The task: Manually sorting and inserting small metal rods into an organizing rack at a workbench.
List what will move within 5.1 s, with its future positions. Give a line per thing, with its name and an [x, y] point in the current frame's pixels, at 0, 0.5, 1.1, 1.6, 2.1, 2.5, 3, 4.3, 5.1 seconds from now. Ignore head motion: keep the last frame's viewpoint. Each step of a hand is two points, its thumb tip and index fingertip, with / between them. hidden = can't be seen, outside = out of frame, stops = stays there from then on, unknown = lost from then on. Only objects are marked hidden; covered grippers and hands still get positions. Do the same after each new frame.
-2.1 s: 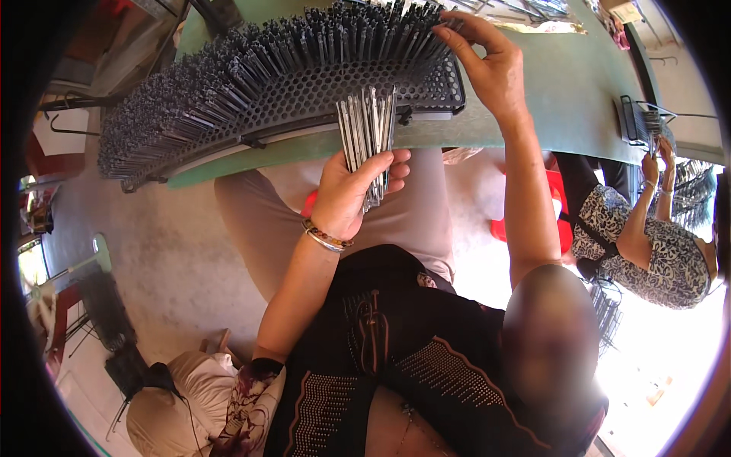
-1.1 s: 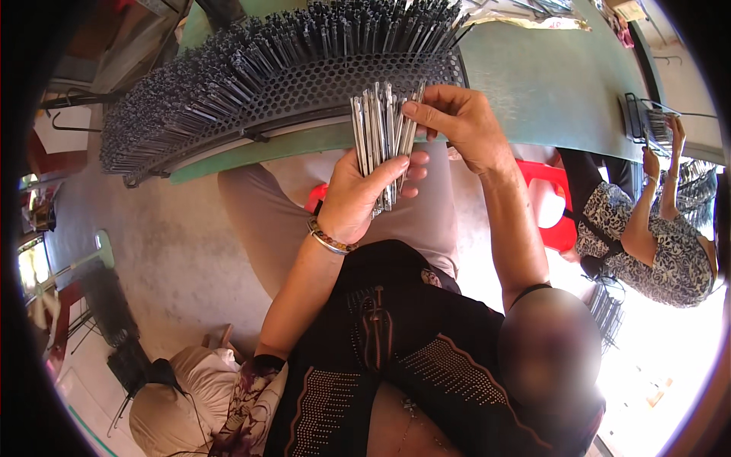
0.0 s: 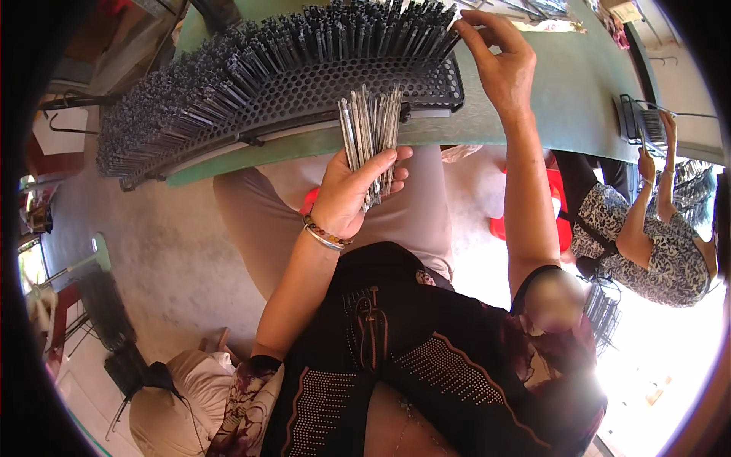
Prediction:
bundle of metal rods: [370, 139] [335, 146] [297, 152] [305, 155] [305, 156] [310, 159] stops
few metal rods: hidden [362, 129] [331, 112] [276, 48] [267, 53] [255, 63] hidden hidden hidden
few metal rods: hidden hidden hidden hidden hidden hidden [334, 128] [293, 47] [274, 57]
left hand: [389, 152]/[396, 147] [356, 159]/[367, 146] [318, 156]/[323, 145] [325, 161]/[332, 147] [326, 163]/[332, 153] [330, 165]/[339, 156] [337, 166]/[341, 149] [327, 153]/[340, 143] [332, 160]/[341, 145]
right hand: [465, 25]/[470, 16] [359, 115]/[363, 109] [324, 78]/[328, 76] [268, 35]/[284, 16] [259, 43]/[271, 18] [256, 54]/[246, 39] [328, 107]/[336, 90] [293, 29]/[300, 10] [285, 48]/[273, 28]

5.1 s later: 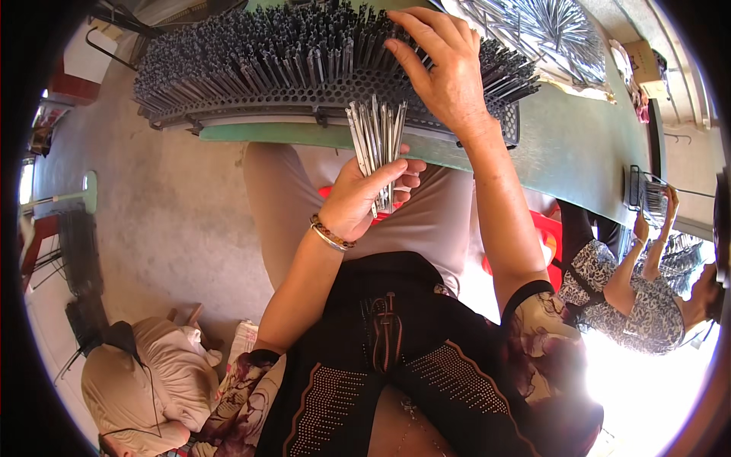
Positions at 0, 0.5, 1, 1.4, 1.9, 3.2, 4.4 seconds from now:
few metal rods: hidden [406, 128] [416, 138] [428, 146] [426, 50] hidden hidden
left hand: [400, 161]/[407, 150] [403, 162]/[412, 147] [409, 162]/[415, 153] [403, 149]/[407, 143] [402, 150]/[408, 140] [405, 159]/[410, 153] [415, 167]/[422, 160]
right hand: [398, 44]/[399, 22] [411, 107]/[415, 97] [425, 123]/[423, 114] [438, 110]/[442, 99] [442, 30]/[458, 5] [486, 98]/[487, 81] [433, 141]/[431, 148]

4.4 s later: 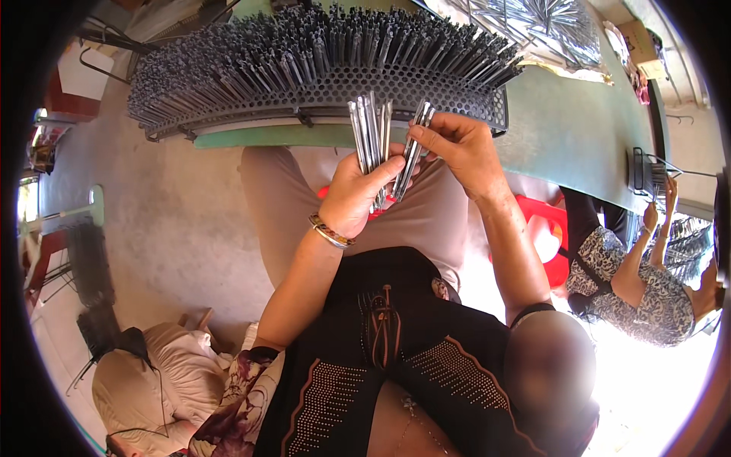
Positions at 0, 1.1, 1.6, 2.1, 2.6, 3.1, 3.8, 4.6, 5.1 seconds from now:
bundle of metal rods: [371, 145] [372, 144] [374, 148] [376, 147] [374, 144] [373, 147] [386, 155] [375, 150] [371, 151]
few metal rods: [412, 149] [412, 41] [410, 40] [389, 41] hidden hidden hidden hidden hidden
single metal rod: hidden hidden hidden hidden hidden [434, 121] [408, 178] hidden hidden
few metal rods: hidden hidden hidden hidden hidden hidden hidden [413, 160] [450, 49]
right hand: [416, 132]/[415, 140] [414, 31]/[426, 15] [415, 28]/[435, 11] [400, 41]/[403, 18] [420, 98]/[423, 82] [453, 106]/[454, 90] [413, 144]/[415, 149] [419, 138]/[413, 143] [460, 34]/[462, 25]

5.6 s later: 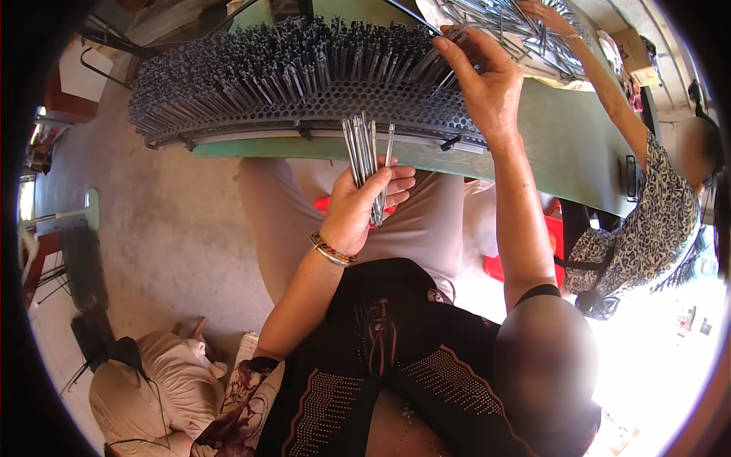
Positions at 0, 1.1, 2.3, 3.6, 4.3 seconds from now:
bundle of metal rods: [367, 162] [373, 166] [382, 163] [392, 154] [398, 150]
few metal rods: [436, 57] [428, 61] [417, 60] hidden hidden
few metal rods: hidden hidden hidden [414, 159] [456, 71]
left hand: [387, 167]/[395, 161] [393, 171]/[403, 167] [401, 168]/[411, 162] [409, 162]/[422, 159] [412, 156]/[421, 152]
right hand: [440, 46]/[448, 33] [429, 53]/[443, 37] [427, 54]/[427, 33] [419, 134]/[417, 136] [466, 51]/[480, 32]

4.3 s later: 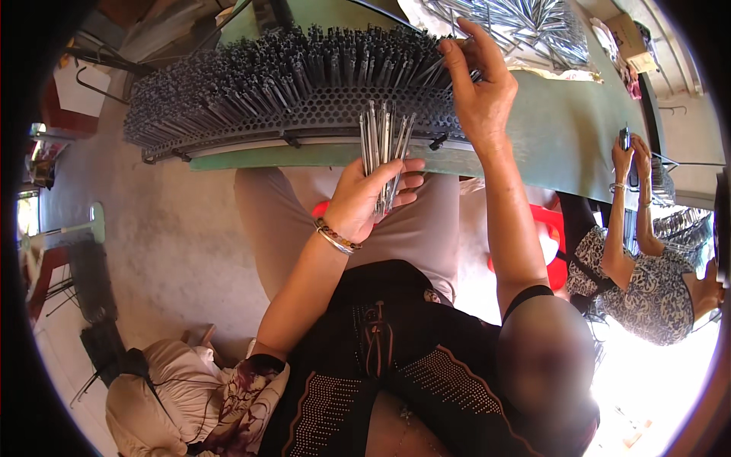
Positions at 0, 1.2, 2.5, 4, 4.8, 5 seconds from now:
bundle of metal rods: [384, 154] [368, 151] [385, 150] [386, 155] [387, 157] [398, 160]
few metal rods: hidden hidden [474, 77] [433, 68] hidden hidden
left hand: [398, 160]/[408, 155] [381, 157]/[396, 149] [398, 156]/[409, 150] [397, 163]/[407, 154] [395, 164]/[411, 158] [407, 169]/[421, 164]
right hand: [446, 46]/[459, 25] [410, 203]/[391, 185] [486, 65]/[486, 56] [442, 66]/[446, 52] [424, 212]/[411, 198] [435, 154]/[438, 150]

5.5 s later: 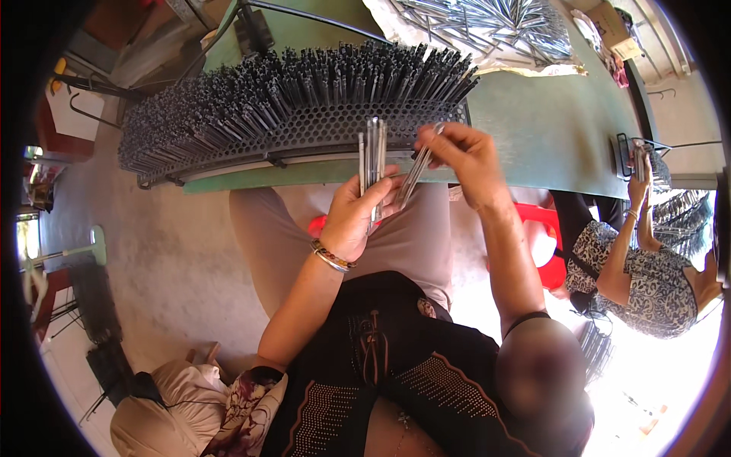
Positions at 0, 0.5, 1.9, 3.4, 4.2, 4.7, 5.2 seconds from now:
bundle of metal rods: [372, 166] [377, 167] [386, 170] [381, 178] [380, 178] [388, 181] [392, 181]
few metal rods: [418, 167] [440, 79] hidden hidden hidden hidden hidden
few metal rods: hidden hidden [414, 174] [445, 84] [440, 83] [435, 88] hidden
left hand: [389, 179]/[398, 169] [388, 177]/[396, 168] [398, 182]/[411, 174] [394, 184]/[407, 177] [392, 184]/[405, 177] [399, 183]/[413, 178] [399, 178]/[413, 174]
right hand: [429, 133]/[424, 134] [447, 63]/[448, 54] [422, 137]/[418, 139] [457, 69]/[459, 56] [449, 71]/[451, 59] [448, 81]/[457, 66] [453, 95]/[456, 84]

